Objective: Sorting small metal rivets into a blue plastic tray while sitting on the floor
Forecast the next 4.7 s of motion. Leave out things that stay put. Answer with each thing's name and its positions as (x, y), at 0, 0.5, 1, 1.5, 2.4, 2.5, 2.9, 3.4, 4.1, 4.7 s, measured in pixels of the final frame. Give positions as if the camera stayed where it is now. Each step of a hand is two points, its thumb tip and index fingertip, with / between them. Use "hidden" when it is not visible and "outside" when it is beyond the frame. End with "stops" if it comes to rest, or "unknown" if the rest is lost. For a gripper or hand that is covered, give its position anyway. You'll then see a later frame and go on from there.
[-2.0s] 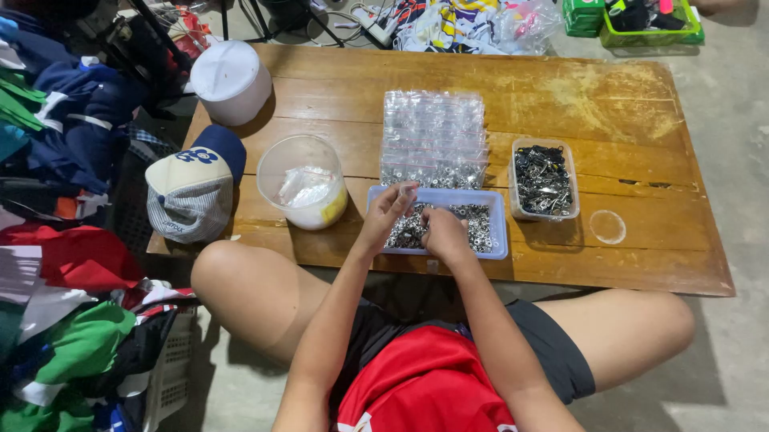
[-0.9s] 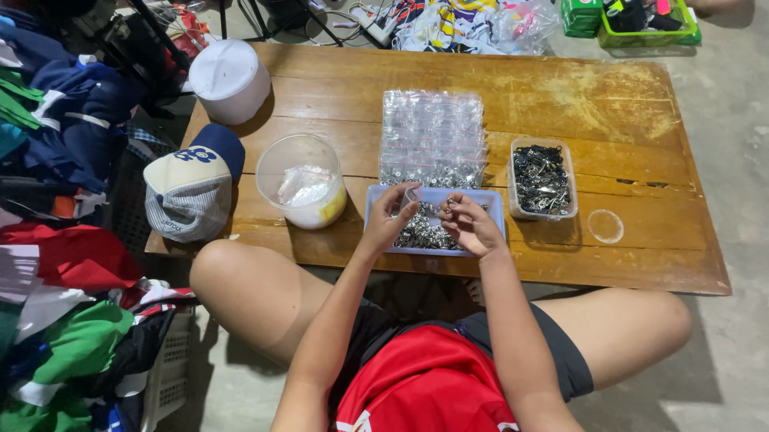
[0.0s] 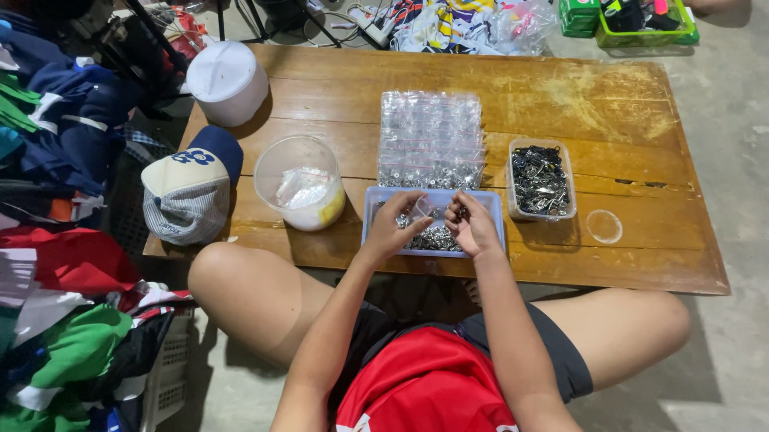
left hand: (433, 221)/(426, 193) (440, 234)/(434, 206) (442, 236)/(435, 210) (441, 232)/(431, 213) (431, 219)/(417, 202) (433, 219)/(417, 201) (430, 212)/(424, 209) stops
right hand: (460, 192)/(455, 198) (460, 176)/(446, 186) (450, 181)/(437, 190) (445, 185)/(424, 196) (419, 226)/(413, 206) (423, 224)/(418, 204) (428, 222)/(429, 190) (433, 225)/(433, 198) (426, 219)/(427, 211) (424, 225)/(423, 214)

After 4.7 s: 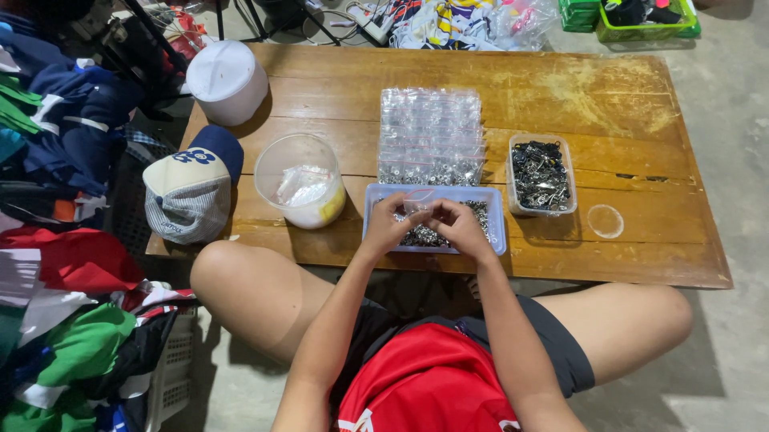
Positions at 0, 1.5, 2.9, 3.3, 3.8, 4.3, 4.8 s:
small clear zip bag: (417, 208) (394, 199) (389, 195) (393, 196) (404, 201) (418, 209) (424, 211)
left hand: (428, 214)/(419, 208) (390, 199)/(401, 181) (392, 185)/(401, 175) (401, 189)/(402, 179) (420, 202)/(414, 184) (433, 217)/(423, 190) (435, 221)/(426, 191)
right hand: (424, 222)/(422, 210) (419, 220)/(415, 206) (423, 220)/(421, 206) (454, 202)/(451, 190) (470, 181)/(461, 186) (462, 175)/(459, 163) (448, 197)/(440, 168)

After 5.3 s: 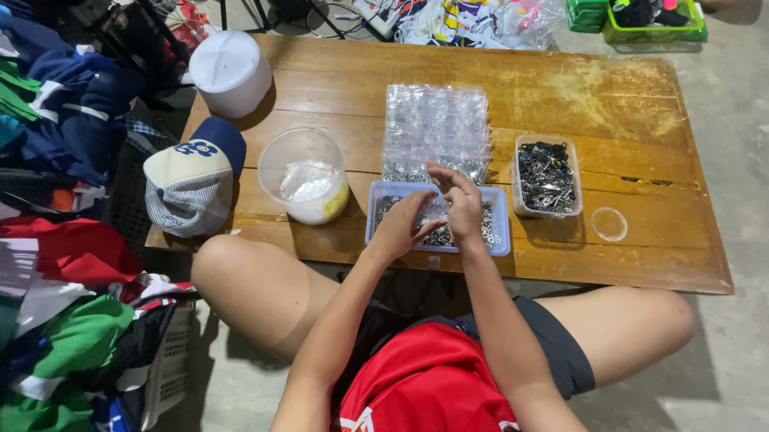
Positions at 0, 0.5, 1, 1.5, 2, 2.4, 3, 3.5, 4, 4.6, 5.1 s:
small clear zip bag: (433, 211) (426, 214) (412, 207) (424, 205) (424, 209) (421, 207) (411, 206) (387, 189) (386, 187) (395, 191) (397, 191)
left hand: (442, 222)/(436, 192) (439, 222)/(434, 198) (433, 204)/(411, 202) (434, 212)/(421, 200) (433, 204)/(427, 207) (411, 191)/(431, 182) (405, 193)/(421, 184) (388, 181)/(389, 172) (397, 187)/(389, 172) (408, 191)/(399, 174) (413, 191)/(403, 174)
right hand: (445, 199)/(429, 170) (438, 197)/(413, 173) (441, 213)/(437, 186) (432, 219)/(431, 190) (431, 217)/(430, 199) (433, 217)/(435, 201) (426, 219)/(421, 204) (427, 219)/(436, 203) (421, 265)/(423, 257) (420, 250)/(425, 237) (443, 233)/(447, 223)

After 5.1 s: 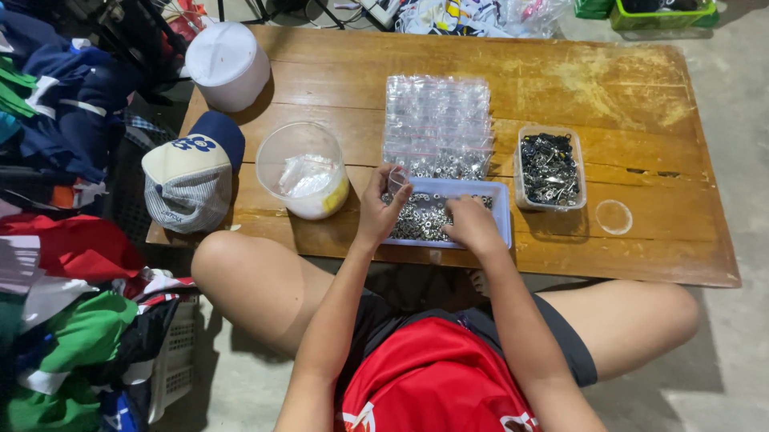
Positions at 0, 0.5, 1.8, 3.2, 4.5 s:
small clear zip bag: (395, 186) (400, 187) (411, 194) (425, 207) (428, 202)
left hand: (412, 186)/(402, 169) (418, 192)/(407, 172) (430, 204)/(418, 180) (439, 222)/(435, 190) (439, 216)/(435, 185)
right hand: (444, 228)/(448, 217) (429, 217)/(424, 212) (456, 177)/(445, 177) (458, 176)/(458, 148) (468, 175)/(423, 160)

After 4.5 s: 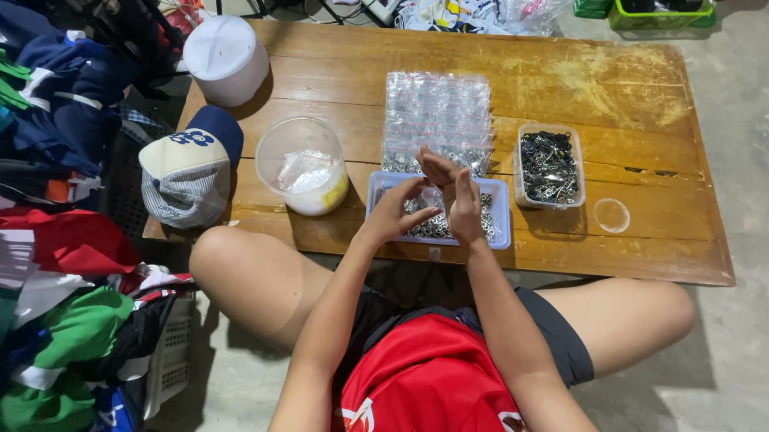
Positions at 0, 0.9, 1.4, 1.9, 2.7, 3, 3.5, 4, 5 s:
small clear zip bag: (429, 198) (414, 189) (391, 178) (396, 179) (406, 181) (422, 188) (429, 198) (431, 199) (434, 203)
left hand: (440, 212)/(436, 181) (422, 188)/(432, 172) (406, 183)/(396, 147) (414, 187)/(405, 149) (418, 185)/(413, 153) (436, 203)/(431, 169) (438, 208)/(439, 178) (439, 208)/(439, 176) (441, 209)/(435, 202)
right hand: (471, 171)/(424, 155) (462, 173)/(443, 142) (423, 228)/(425, 206) (424, 206)/(426, 203) (432, 194)/(428, 185) (455, 177)/(452, 167) (446, 190)/(433, 191) (433, 188)/(425, 175) (436, 217)/(435, 181)

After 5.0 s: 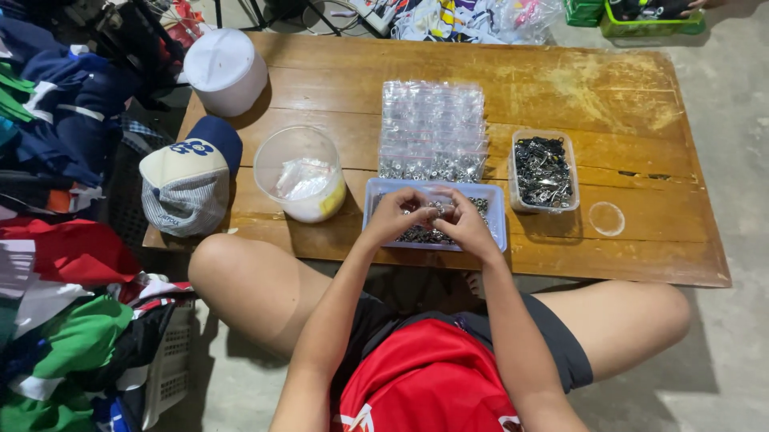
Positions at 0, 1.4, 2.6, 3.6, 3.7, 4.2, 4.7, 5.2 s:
small clear zip bag: (430, 209) (428, 211) (430, 209) (452, 170) stops
left hand: (437, 214)/(431, 208) (430, 203)/(424, 215) (433, 206)/(429, 194) (412, 181)/(413, 176) stops
right hand: (432, 223)/(431, 187) (427, 213)/(426, 207) (422, 222)/(422, 207) (444, 174)/(448, 163) (446, 168)/(450, 162) (439, 184)/(443, 178) (441, 175)/(441, 170) (438, 169)/(438, 161)

